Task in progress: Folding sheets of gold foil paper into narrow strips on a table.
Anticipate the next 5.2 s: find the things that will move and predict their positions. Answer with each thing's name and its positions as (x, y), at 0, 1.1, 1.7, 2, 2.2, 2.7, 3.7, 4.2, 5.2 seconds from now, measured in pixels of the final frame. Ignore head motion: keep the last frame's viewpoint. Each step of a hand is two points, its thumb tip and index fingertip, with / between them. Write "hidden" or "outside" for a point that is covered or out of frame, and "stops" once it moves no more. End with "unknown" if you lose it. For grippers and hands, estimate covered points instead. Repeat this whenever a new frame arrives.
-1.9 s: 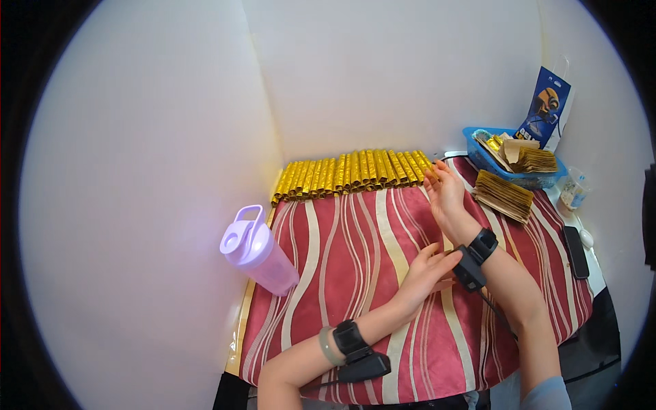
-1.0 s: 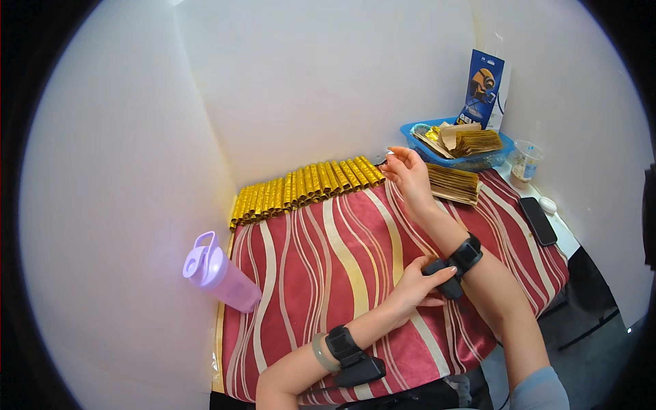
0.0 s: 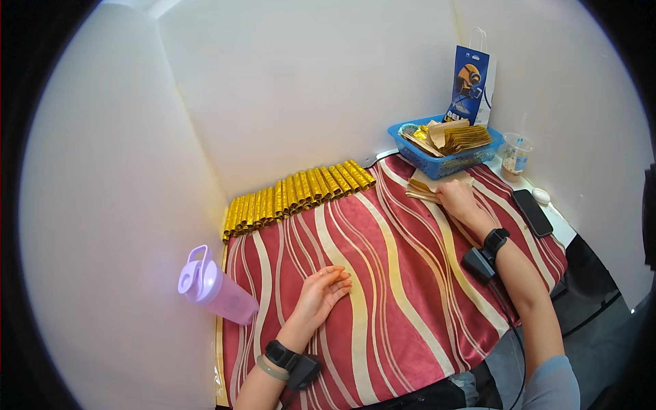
gold foil paper sheet: (441, 182) (345, 258) (348, 262) (347, 257) (345, 257) (358, 262) (362, 293) (366, 291) (351, 285)
left hand: (334, 271)/(341, 267) (338, 292)/(334, 292) (337, 298)/(330, 283) (336, 301)/(350, 288) (333, 304)/(350, 292) (334, 296)/(331, 283) (333, 298)/(344, 286) (351, 317)/(343, 303) (349, 315)/(352, 292)
right hand: (438, 193)/(441, 195) (380, 272)/(378, 266) (381, 272)/(379, 256) (375, 307)/(356, 278) (386, 320)/(365, 274) (400, 336)/(398, 291) (383, 296)/(370, 255) (394, 301)/(380, 278) (366, 305)/(347, 268)

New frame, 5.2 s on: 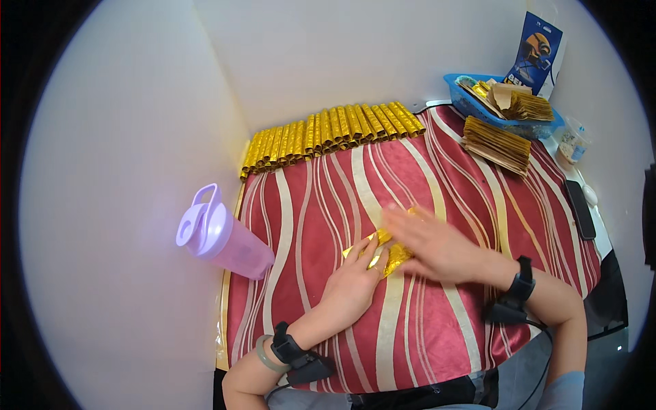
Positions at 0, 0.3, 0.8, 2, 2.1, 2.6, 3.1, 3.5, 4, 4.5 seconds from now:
gold foil paper sheet: (385, 245) (391, 243) (387, 241) (390, 254) (391, 255) (391, 253) (389, 253) (408, 263) (413, 287) (409, 284)
left hand: (377, 279)/(385, 252) (373, 277)/(390, 248) (353, 261)/(370, 247) (384, 293)/(381, 279) (384, 296)/(381, 284) (389, 309)/(386, 291) (380, 300)/(387, 291) (373, 277)/(379, 257) (375, 269)/(376, 256) (381, 281)/(382, 262)
right hand: (400, 272)/(386, 225) (405, 278)/(398, 223) (415, 289)/(419, 238) (413, 287)/(410, 259) (417, 292)/(415, 265) (423, 303)/(419, 270) (421, 284)/(415, 272) (411, 301)/(400, 292) (411, 271)/(395, 250) (413, 268)/(392, 252)

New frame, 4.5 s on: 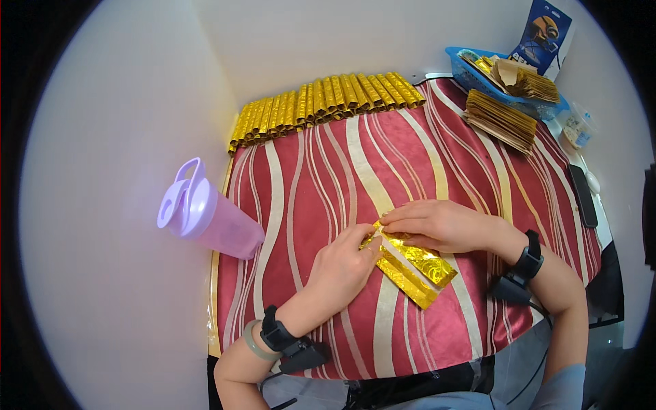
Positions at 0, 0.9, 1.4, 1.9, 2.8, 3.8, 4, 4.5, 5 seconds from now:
gold foil paper sheet: (408, 263) (397, 249) (398, 250) (398, 247) (395, 247) (394, 220) (395, 218) (380, 210) (382, 210)
left hand: (378, 260)/(379, 239) (388, 290)/(385, 273) (400, 302)/(390, 279) (397, 298)/(390, 280) (385, 288)/(380, 222) (353, 236)/(354, 225) (358, 239)/(360, 221) (347, 230)/(343, 206) (352, 240)/(343, 221)
right hand: (412, 246)/(390, 229) (427, 283)/(402, 234) (429, 291)/(403, 236) (438, 290)/(404, 238) (423, 270)/(400, 230) (423, 198)/(424, 192) (422, 195)/(422, 186) (422, 217)/(412, 189) (422, 220)/(421, 192)

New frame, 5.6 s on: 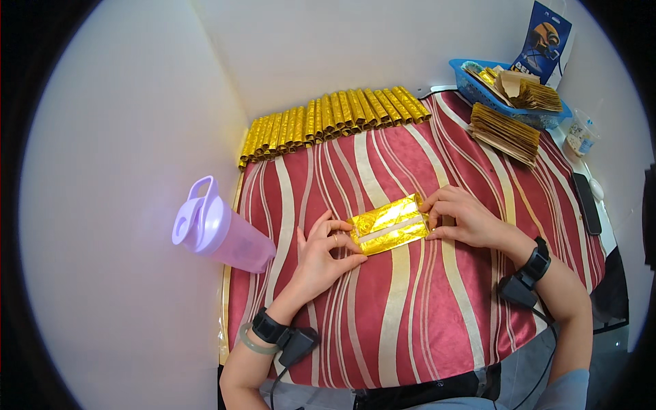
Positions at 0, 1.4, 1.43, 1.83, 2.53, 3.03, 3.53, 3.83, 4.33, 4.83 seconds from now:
left hand: (361, 264)/(356, 255) (362, 252)/(353, 252) (363, 252)/(353, 253) (360, 252)/(349, 251) (360, 254)/(376, 242) (362, 258)/(401, 241) (366, 260)/(399, 242) (358, 267)/(383, 246) (344, 274)/(360, 254) (356, 263)/(356, 256)
right hand: (431, 241)/(436, 226) (418, 236)/(426, 225) (418, 236)/(426, 225) (420, 236)/(428, 225) (425, 235)/(428, 226) (432, 261)/(417, 230) (435, 261)/(420, 230) (438, 259)/(423, 228) (445, 252)/(429, 226) (439, 243)/(431, 229)

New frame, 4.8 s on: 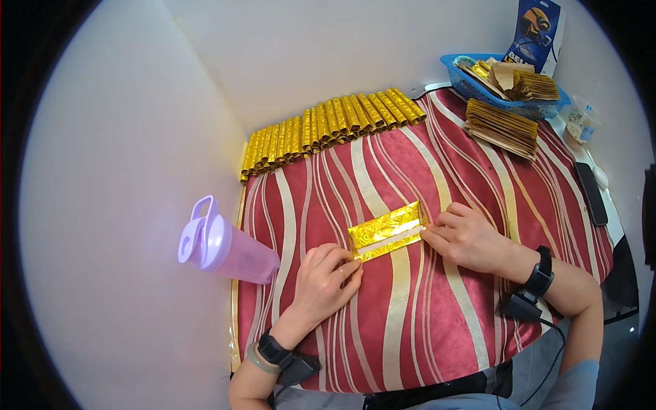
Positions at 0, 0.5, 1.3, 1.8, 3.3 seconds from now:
left hand: (358, 270)/(358, 263) (360, 265)/(355, 260) (359, 255)/(353, 251) (355, 240)/(352, 236) (343, 234)/(342, 229)
right hand: (439, 246)/(431, 233) (435, 246)/(431, 233) (426, 229)/(425, 216) (417, 212)/(421, 206) (415, 220)/(408, 208)

